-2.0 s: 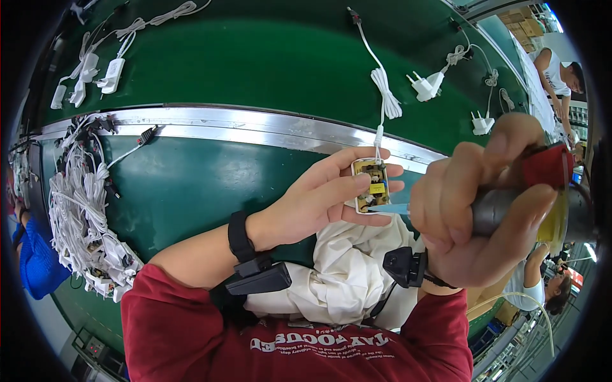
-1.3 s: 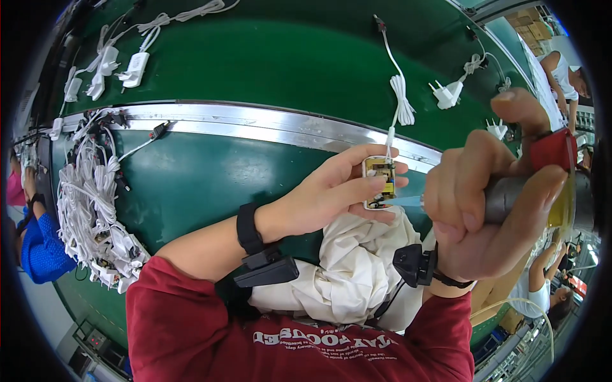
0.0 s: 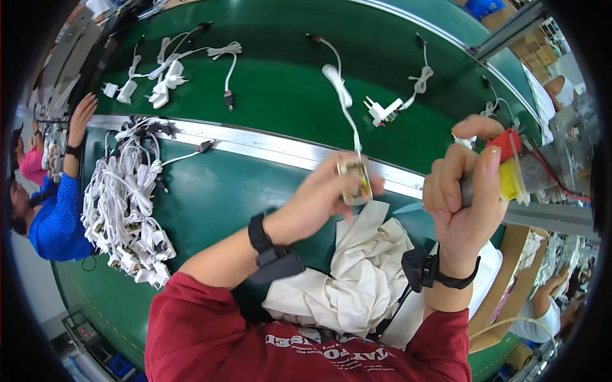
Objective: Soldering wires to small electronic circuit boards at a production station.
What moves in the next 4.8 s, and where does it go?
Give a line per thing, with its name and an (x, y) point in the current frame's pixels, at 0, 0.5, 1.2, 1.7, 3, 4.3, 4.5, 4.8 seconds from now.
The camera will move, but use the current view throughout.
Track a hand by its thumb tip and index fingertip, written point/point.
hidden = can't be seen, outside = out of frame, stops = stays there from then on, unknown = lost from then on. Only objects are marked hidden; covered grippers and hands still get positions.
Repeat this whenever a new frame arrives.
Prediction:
glue dispenser with blue nozzle and red switch: (492, 183) (465, 167) (449, 166) (442, 157) (441, 133) (435, 109) (433, 102) (426, 105)
white power adapter with open circuit board and cord: (355, 180) (370, 214) (355, 183) (355, 178) (362, 74) (369, 72) stops
white power adapter with open circuit board and cord: (174, 74) (174, 74) (174, 74) (174, 74) (174, 74) (341, 112) (357, 161) (355, 162)
left hand: (357, 173)/(367, 163) (377, 226)/(390, 202) (361, 191)/(374, 171) (362, 186)/(376, 168) (380, 99)/(372, 80) (348, 122)/(352, 121) (363, 178)/(370, 160) (363, 182)/(373, 158)
right hand: (494, 150)/(460, 135) (465, 129)/(442, 139) (464, 135)/(434, 137) (458, 128)/(428, 134) (445, 105)/(405, 96) (423, 78)/(399, 81) (425, 68)/(404, 74) (424, 72)/(404, 85)

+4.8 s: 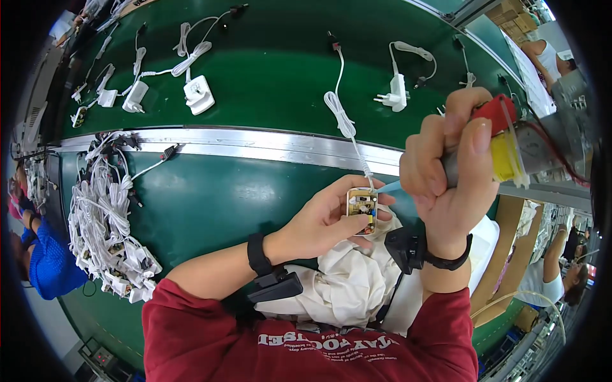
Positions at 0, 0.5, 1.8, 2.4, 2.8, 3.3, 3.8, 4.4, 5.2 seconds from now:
glue dispenser with blue nozzle and red switch: (478, 162) (476, 175) (444, 173) (458, 160) (465, 145) (480, 138) (513, 129) (470, 139) (457, 136)
white power adapter with open circuit board and cord: (361, 211) (352, 200) (350, 181) (390, 113) (411, 73) stops
white power adapter with open circuit board and cord: (199, 95) (199, 95) (199, 95) (199, 95) (199, 95) (275, 82) (346, 142) (334, 206) (315, 171)
left hand: (368, 219)/(381, 185) (358, 207)/(370, 177) (343, 175)/(366, 158) (370, 83)/(372, 70) (246, 28)/(237, 25) (293, 66)/(257, 51) (330, 143)/(340, 109) (359, 217)/(369, 156) (343, 189)/(350, 139)
right hand: (486, 113)/(447, 117) (496, 122)/(446, 117) (461, 142)/(411, 119) (466, 117)/(405, 93) (445, 94)/(401, 86) (448, 82)/(402, 79) (494, 55)/(440, 56) (472, 67)/(429, 87) (458, 83)/(416, 97)

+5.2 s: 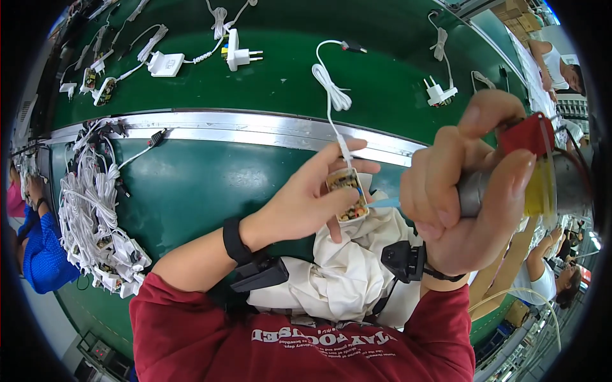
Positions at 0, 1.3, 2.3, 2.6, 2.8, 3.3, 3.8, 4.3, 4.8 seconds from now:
glue dispenser with blue nozzle and red switch: (497, 193) (465, 184) (457, 143) (444, 140) (458, 133) (449, 125) (441, 123) (433, 135) (437, 136)
white power adapter with open circuit board and cord: (347, 196) (347, 177) (391, 58) stops
white power adapter with open circuit board and cord: (233, 50) (233, 50) (290, 52) (328, 64) (316, 103) (344, 162) (342, 157) (329, 141) (341, 136)
left hand: (356, 199)/(365, 146) (359, 177)/(364, 146) (292, 55)/(271, 52) (328, 78)/(316, 67) (324, 103)/(324, 93) (348, 178)/(357, 155) (348, 181)/(359, 154) (329, 157)/(341, 132) (333, 147)/(349, 128)
right hand: (515, 152)/(461, 138) (491, 160)/(425, 122) (446, 105)/(407, 87) (444, 103)/(403, 89) (456, 93)/(412, 79) (463, 85)/(419, 75) (456, 86)/(413, 81) (455, 102)/(409, 91) (456, 99)/(405, 82)

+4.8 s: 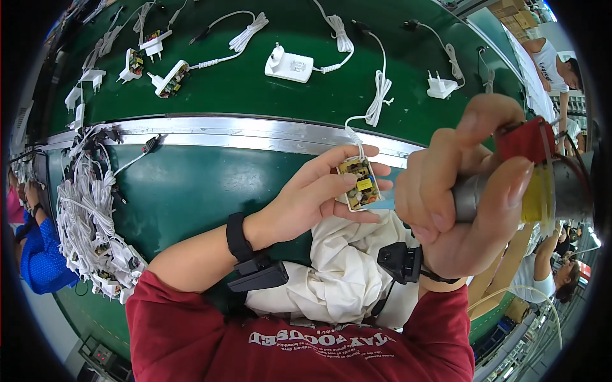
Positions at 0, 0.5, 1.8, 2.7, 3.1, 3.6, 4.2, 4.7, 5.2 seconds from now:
glue dispenser with blue nozzle and red switch: (497, 196) (498, 188) (514, 141) (510, 171) (503, 168) (494, 178) (505, 160) (529, 149) (544, 144)
white power adapter with open circuit board and cord: (360, 183) (364, 180) (438, 97) (438, 97) (438, 97) (438, 97) (438, 97) hidden hidden
white power adapter with open circuit board and cord: (289, 65) (289, 65) (375, 196) (357, 174) (356, 169) (365, 169) (417, 108) (457, 57) (457, 57)
white power adapter with open circuit board and cord: (171, 79) (171, 79) (171, 79) (171, 79) (171, 79) (171, 79) (171, 79) (319, 48) (380, 218)
left hand: (354, 176)/(375, 151) (354, 168)/(380, 151) (369, 189)/(379, 165) (353, 180)/(368, 152) (352, 175)/(369, 148) (358, 171)/(380, 152) (450, 69)/(456, 43) (319, 86)/(307, 63) (373, 213)/(390, 177)
right hand: (533, 145)/(459, 104) (545, 145)/(467, 95) (529, 85)/(471, 65) (546, 111)/(480, 106) (534, 99)/(462, 89) (526, 103)/(445, 80) (525, 110)/(453, 76) (539, 79)/(463, 55) (556, 72)/(486, 48)

